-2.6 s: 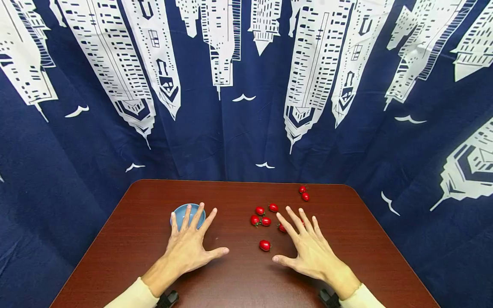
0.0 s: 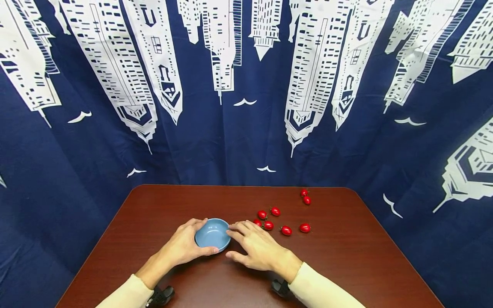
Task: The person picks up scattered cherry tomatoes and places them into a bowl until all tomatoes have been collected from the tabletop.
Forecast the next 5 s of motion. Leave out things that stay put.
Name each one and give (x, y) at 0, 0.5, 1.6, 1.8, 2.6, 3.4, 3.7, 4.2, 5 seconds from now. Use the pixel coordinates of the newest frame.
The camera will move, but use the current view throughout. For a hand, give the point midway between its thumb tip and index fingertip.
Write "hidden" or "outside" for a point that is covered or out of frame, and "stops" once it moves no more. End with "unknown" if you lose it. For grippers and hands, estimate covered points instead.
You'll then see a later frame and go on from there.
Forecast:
small blue bowl: (213, 235) (223, 239) (242, 243) stops
red cherry tomato: (267, 250) (267, 250) (267, 250) (267, 250) (267, 249) (270, 238) (264, 232) (247, 229) (239, 237)
left hand: (218, 234) (227, 238) (246, 242) stops
right hand: (231, 243) (242, 245) (262, 247) (265, 245) (270, 250) (272, 239) (266, 233) (250, 232) (242, 234)

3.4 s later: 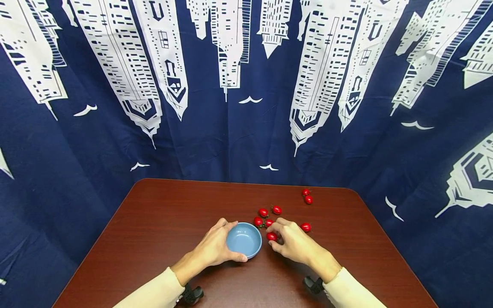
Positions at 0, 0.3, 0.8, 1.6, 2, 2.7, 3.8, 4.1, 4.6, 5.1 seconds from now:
red cherry tomato: (272, 237) (266, 231) (249, 227) (241, 235) stops
right hand: (274, 238) (268, 232) (252, 231) (244, 232) (245, 228) (265, 216) (304, 225) (306, 227) stops

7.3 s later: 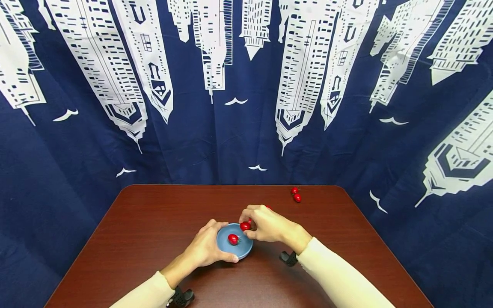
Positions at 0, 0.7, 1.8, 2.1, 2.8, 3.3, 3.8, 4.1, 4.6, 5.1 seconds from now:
red cherry tomato: (246, 226) (239, 228) (235, 242) stops
right hand: (249, 229) (242, 232) (244, 226) (250, 223) (273, 221) (277, 226) stops

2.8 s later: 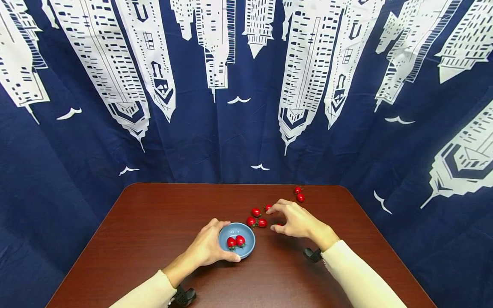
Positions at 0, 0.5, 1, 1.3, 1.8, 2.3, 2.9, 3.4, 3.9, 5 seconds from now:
red cherry tomato: (279, 228) (279, 228) (279, 228) (280, 228) (280, 226) (279, 225) (271, 224) (260, 226) (245, 233) (241, 241)
right hand: (276, 221) (280, 226) (280, 229) (282, 229) (282, 227) (280, 226) (272, 225) (261, 228) (247, 235) (244, 231)

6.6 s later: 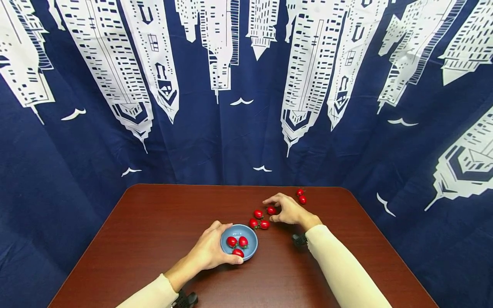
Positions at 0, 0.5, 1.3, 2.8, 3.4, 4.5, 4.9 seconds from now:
red cherry tomato: (271, 210) (275, 209) (274, 211) (250, 235) (245, 248) stops
right hand: (273, 211) (276, 210) (276, 211) (251, 238) (248, 238) (264, 225) (268, 224)

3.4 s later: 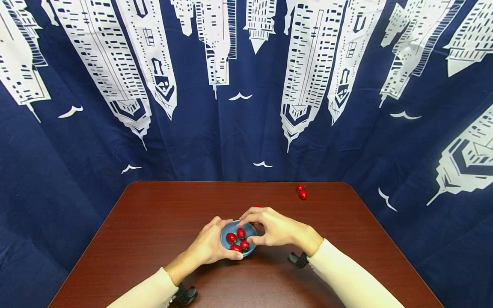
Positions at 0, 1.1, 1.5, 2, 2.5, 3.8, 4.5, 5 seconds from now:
red cherry tomato: (265, 221) (265, 221) (265, 221) (265, 221) (265, 221) (267, 217) (255, 221) (250, 224)
right hand: (248, 234) (264, 221) (268, 220) (267, 223) (269, 221) (271, 218) (258, 223) (252, 226)

